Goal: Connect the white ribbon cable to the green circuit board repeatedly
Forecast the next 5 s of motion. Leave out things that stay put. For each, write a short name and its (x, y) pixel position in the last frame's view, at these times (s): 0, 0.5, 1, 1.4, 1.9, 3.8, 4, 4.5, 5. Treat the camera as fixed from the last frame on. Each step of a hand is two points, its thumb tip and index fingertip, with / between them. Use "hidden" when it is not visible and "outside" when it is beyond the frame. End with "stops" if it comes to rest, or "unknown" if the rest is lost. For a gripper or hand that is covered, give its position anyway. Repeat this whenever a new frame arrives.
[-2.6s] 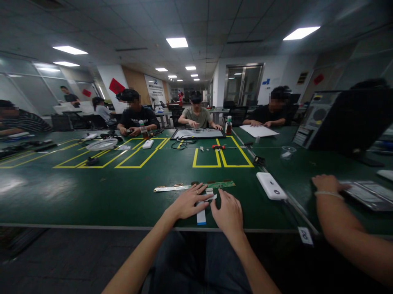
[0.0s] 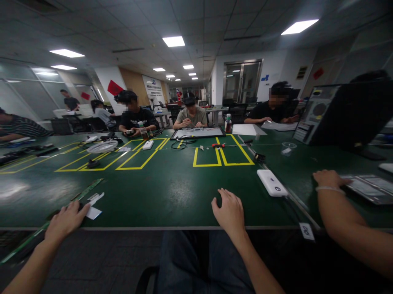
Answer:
long green circuit board: (63, 209) (63, 209) (63, 209) (63, 209) (63, 209) (94, 203) (130, 191) (186, 184) (195, 188)
white ribbon cable: (94, 207) (107, 207) (169, 202) (207, 200) (207, 200) (203, 211) stops
right hand: (218, 198)/(218, 190) (217, 198)/(218, 191) (216, 200)/(217, 189) (210, 207)/(203, 202) (209, 205)/(203, 198) (210, 204)/(204, 201) (210, 204)/(204, 201) (213, 202)/(207, 197) (212, 202)/(207, 196)

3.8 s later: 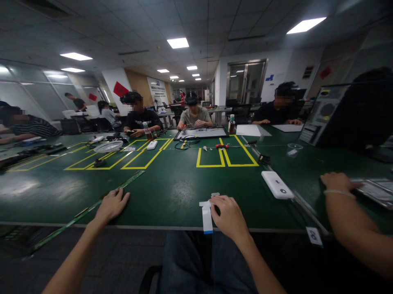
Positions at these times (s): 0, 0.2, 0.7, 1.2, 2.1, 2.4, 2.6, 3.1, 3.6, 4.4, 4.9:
long green circuit board: (100, 202) (135, 190) (191, 184) (200, 189) stops
left hand: (132, 193)/(128, 189) (156, 190)/(153, 183) (205, 195)/(205, 186) (208, 207)/(210, 191) (208, 207)/(211, 192) (207, 207)/(211, 192) (207, 206)/(211, 192) (206, 205)/(211, 192) (206, 205)/(211, 193) (206, 205)/(211, 192) (211, 213)/(217, 198)
right hand: (214, 205)/(207, 202) (214, 205)/(207, 202) (217, 203)/(210, 198) (216, 203)/(211, 197) (214, 204)/(208, 197) (214, 204)/(208, 197) (213, 205)/(209, 196) (214, 203)/(209, 195) (215, 204)/(210, 198) (216, 203)/(209, 196) (218, 208)/(217, 214)

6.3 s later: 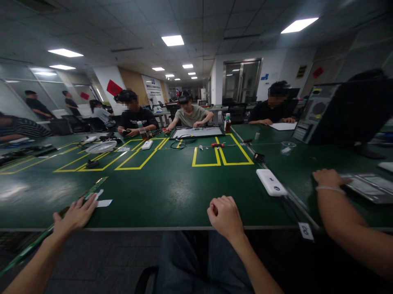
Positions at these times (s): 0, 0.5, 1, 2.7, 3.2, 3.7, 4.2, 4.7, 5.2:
long green circuit board: (68, 211) (66, 212) (70, 208) (70, 208) (88, 204) (97, 201) (183, 189) (204, 192) (197, 189)
white ribbon cable: (98, 202) (98, 203) hidden (198, 210) (198, 210) (198, 210) (198, 210) (199, 221) (202, 214)
left hand: (93, 200)/(93, 194) (92, 201)/(82, 202) unknown
right hand: (213, 205)/(214, 212) (213, 205)/(213, 211) (214, 205)/(212, 211) (209, 209)/(203, 205) (211, 207)/(205, 205) (211, 207)/(205, 205) (211, 205)/(205, 201) (213, 204)/(207, 201) (214, 203)/(209, 198)

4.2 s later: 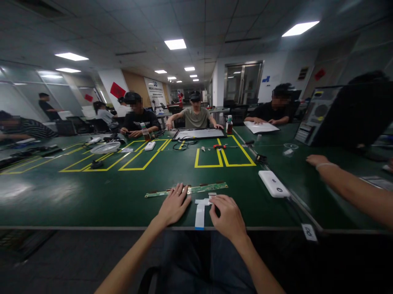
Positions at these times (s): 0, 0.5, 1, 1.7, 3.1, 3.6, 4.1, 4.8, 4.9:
long green circuit board: (187, 189) (208, 191) (201, 189) stops
white ribbon cable: (201, 210) (202, 221) (204, 214) (204, 214) (206, 215) stops
left hand: (190, 199)/(188, 187) (211, 205)/(213, 191) (209, 204)/(209, 191) (211, 207)/(213, 194) stops
right hand: (214, 206)/(208, 201) (215, 204)/(210, 201) (217, 203)/(212, 198) (214, 206)/(209, 199) (216, 205)/(212, 197) stops

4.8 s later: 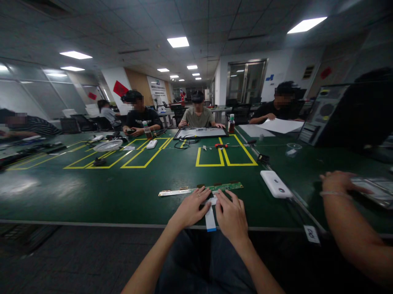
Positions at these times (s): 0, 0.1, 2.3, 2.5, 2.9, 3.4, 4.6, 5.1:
long green circuit board: (201, 189) (202, 190) (78, 203) (78, 203) (78, 203) (78, 203) (78, 203) (84, 201)
white ribbon cable: (209, 212) (210, 212) (107, 199) (107, 199) (116, 199) (174, 192) (205, 210) (206, 209)
left hand: (211, 204)/(214, 191) (211, 204)/(214, 191) (104, 196)/(92, 196) (108, 198)/(101, 187) (120, 199)/(120, 194) (176, 207)/(180, 192) (123, 191)/(109, 188) (108, 196)/(95, 199)
right hand: (220, 202)/(214, 193) (220, 203)/(215, 196) (220, 206)/(219, 211) (220, 206)/(219, 211) (220, 206)/(219, 211) (220, 207)/(219, 212) (217, 210)/(212, 198) (217, 209)/(212, 198)

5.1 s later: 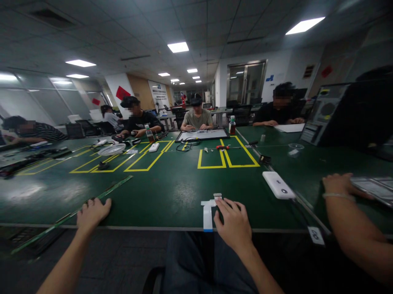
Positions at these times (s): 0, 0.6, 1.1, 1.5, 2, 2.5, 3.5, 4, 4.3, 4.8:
long green circuit board: (88, 205) (162, 190) (195, 192) (196, 191) (200, 193) (200, 193) (200, 194) (185, 192) (131, 195) (77, 211)
white ribbon cable: (208, 212) (207, 211) (207, 211) (203, 214) (203, 214) (204, 216) (203, 216) (198, 209) (150, 196) (108, 198)
left hand: (111, 199)/(98, 203) (172, 197)/(169, 189) (203, 206)/(201, 192) (206, 206)/(207, 191) (212, 213)/(212, 193) unknown
right hand: (218, 211)/(214, 200) (218, 211)/(214, 200) (218, 212)/(213, 200) (216, 213)/(210, 203) (216, 214)/(209, 202) (216, 212)/(211, 200) (218, 215)/(210, 209) (221, 215)/(214, 212) (221, 214)/(214, 211) (220, 214)/(213, 209)

